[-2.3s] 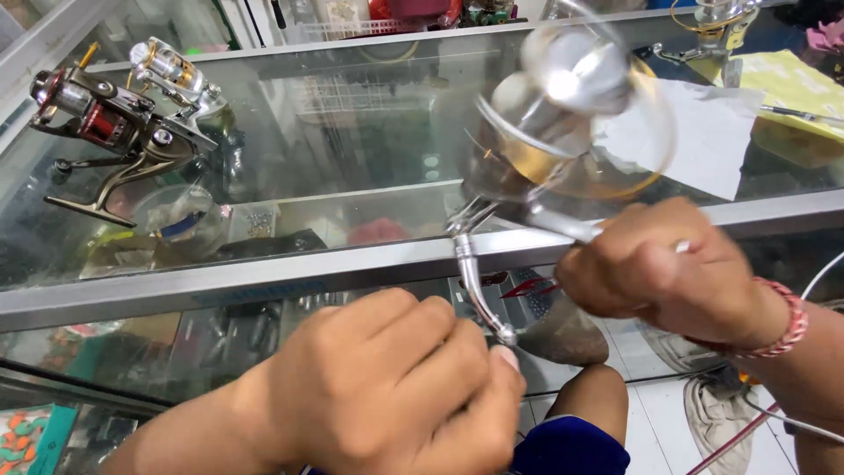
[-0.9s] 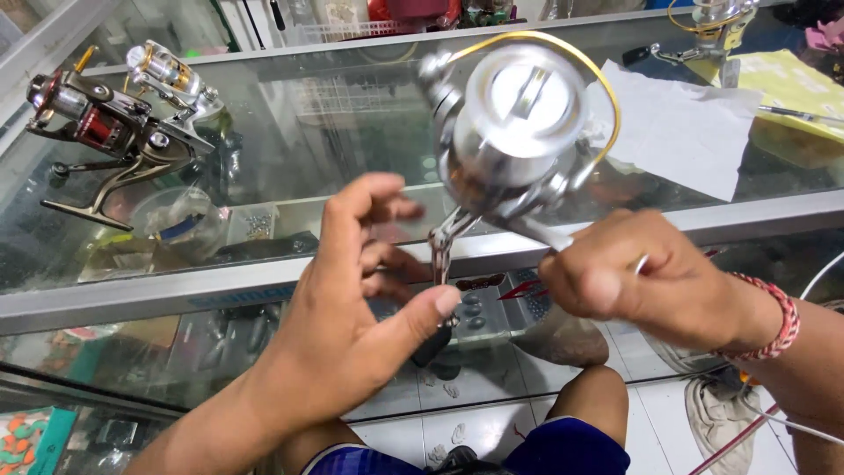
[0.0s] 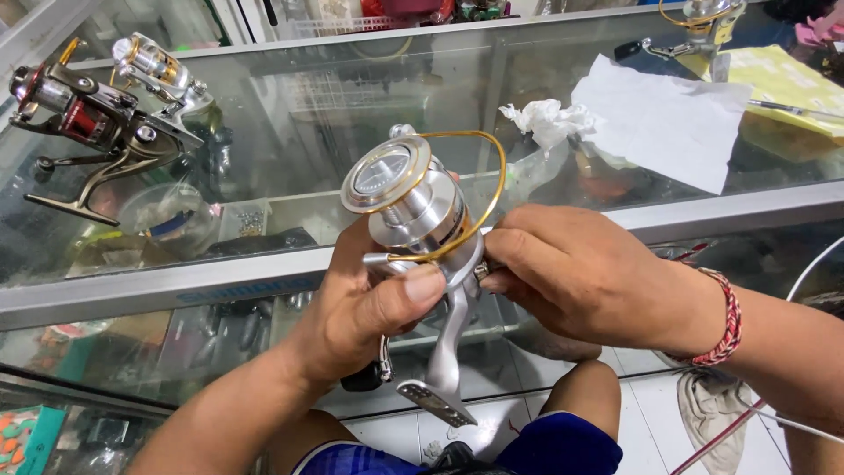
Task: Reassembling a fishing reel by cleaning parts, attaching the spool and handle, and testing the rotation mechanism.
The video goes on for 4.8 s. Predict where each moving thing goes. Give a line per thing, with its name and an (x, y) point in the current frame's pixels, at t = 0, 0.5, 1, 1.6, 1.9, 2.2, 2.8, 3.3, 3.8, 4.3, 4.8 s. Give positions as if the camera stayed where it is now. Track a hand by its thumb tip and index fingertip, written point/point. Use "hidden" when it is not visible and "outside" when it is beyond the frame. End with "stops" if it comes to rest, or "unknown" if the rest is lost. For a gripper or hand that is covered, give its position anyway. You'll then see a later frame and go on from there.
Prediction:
large silver spinning reel with gold bail: (425, 231) (443, 241) (459, 192) (557, 156) (552, 186) (565, 154) (551, 157) (541, 165) (569, 151) (592, 159) (586, 153)
left hand: (436, 279)/(463, 213) (498, 292)/(490, 271) (498, 252)/(471, 162) (499, 380)/(487, 349) (376, 237)/(359, 222) (466, 348)/(461, 342) (380, 216)/(375, 242) (387, 200)/(374, 220) (379, 213)/(362, 193) (380, 229)/(359, 234) (389, 225)/(359, 239)
right hand: (493, 282)/(481, 256) (510, 302)/(497, 289) (581, 408)/(524, 382) (632, 292)/(664, 333) (654, 329)/(687, 355) (650, 296)/(686, 338) (676, 292)/(710, 318) (664, 289)/(693, 325) (693, 295)/(718, 334) (705, 342)/(727, 364) (726, 309)/(738, 338)

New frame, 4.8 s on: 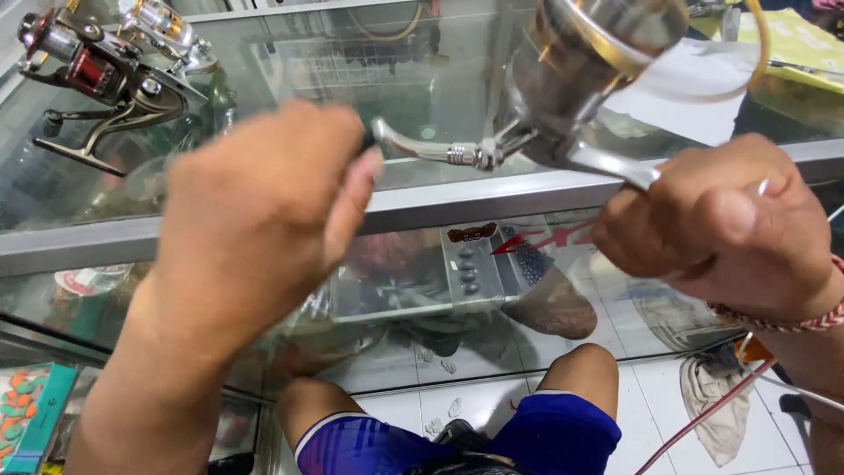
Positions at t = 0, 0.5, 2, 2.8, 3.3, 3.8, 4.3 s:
large silver spinning reel with gold bail: (574, 69) (570, 74) (406, 36) (397, 42) (351, 46) (271, 50) (258, 47)
left hand: (381, 162)/(351, 176) (380, 156)/(351, 166) (457, 64)/outside (395, 70)/(405, 21) (335, 79)/(349, 18) (261, 73)/(254, 9) (263, 100)/outside
right hand: (707, 211)/(724, 260) (678, 211)/(703, 260) (430, 147)/(433, 149) unknown

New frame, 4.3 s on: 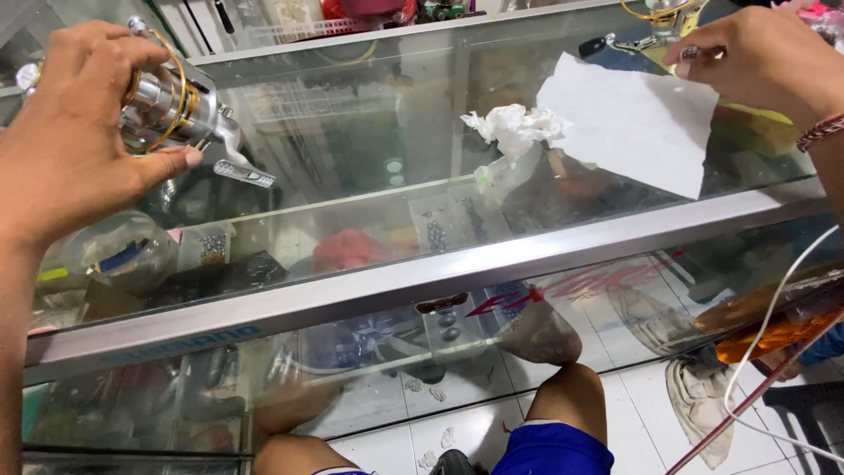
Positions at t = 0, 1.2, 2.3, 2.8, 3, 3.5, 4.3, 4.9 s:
large silver spinning reel with gold bail: (178, 112) (155, 101) stops
smaller silver spinning reel with gold bail: (670, 18) (401, 124) (399, 127) (398, 133) (403, 139) (399, 138) (388, 142) (375, 138)
left hand: (192, 165)/(161, 57) (393, 203)/(395, 58) (409, 177)/(396, 106) (411, 183)/(412, 113) (415, 178)/(417, 121) (412, 177)/(394, 112) (420, 189)/(373, 110) (403, 163)/(363, 102)
right hand: (681, 64)/(676, 55) (477, 205)/(454, 209) (513, 72)/(504, 62) (398, 123)/(379, 116) (420, 89)/(381, 123) (401, 106)/(393, 106) (419, 127)/(409, 82) (400, 140)/(399, 88)

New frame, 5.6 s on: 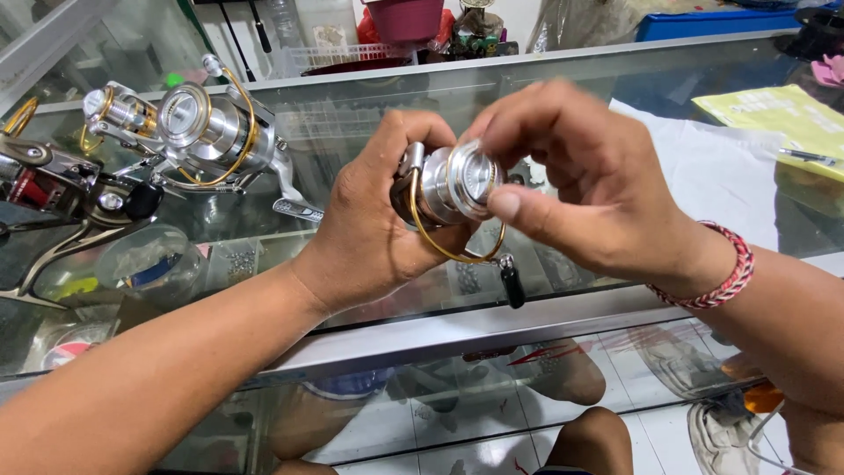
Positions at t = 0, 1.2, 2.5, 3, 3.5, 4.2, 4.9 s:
smaller silver spinning reel with gold bail: (447, 187) (453, 188) (459, 195) (461, 193) (467, 198) (462, 193) (466, 200)
left hand: (483, 215)/(447, 157) (484, 215)/(456, 153) (488, 219)/(456, 161) (488, 218)/(456, 157) (494, 221)/(463, 163) (489, 214)/(457, 160) (496, 220)/(465, 162)
right hand: (493, 198)/(485, 143) (519, 161)/(487, 143) (526, 185)/(463, 166) (522, 187)/(463, 166) (524, 168)/(468, 175) (502, 208)/(463, 165) (508, 154)/(468, 171)

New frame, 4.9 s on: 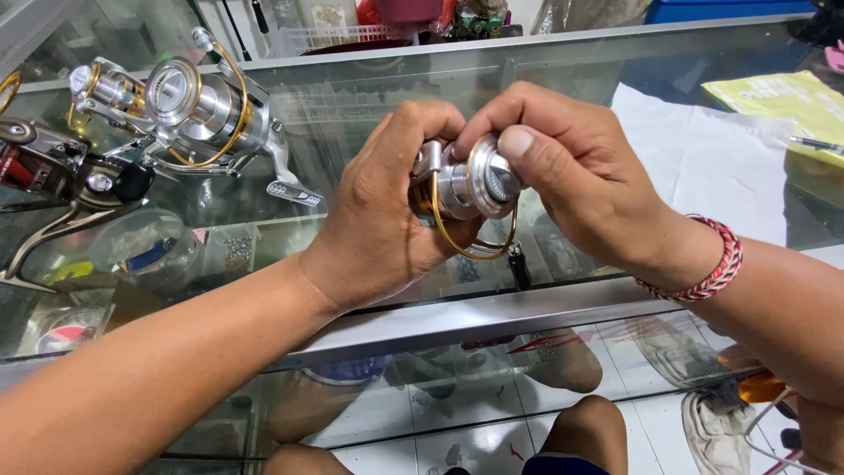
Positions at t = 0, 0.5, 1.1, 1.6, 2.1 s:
right hand: (507, 134)/(465, 153) (500, 142)/(465, 153) (492, 197)/(462, 152) (485, 188)/(461, 154) (489, 195)/(462, 152)

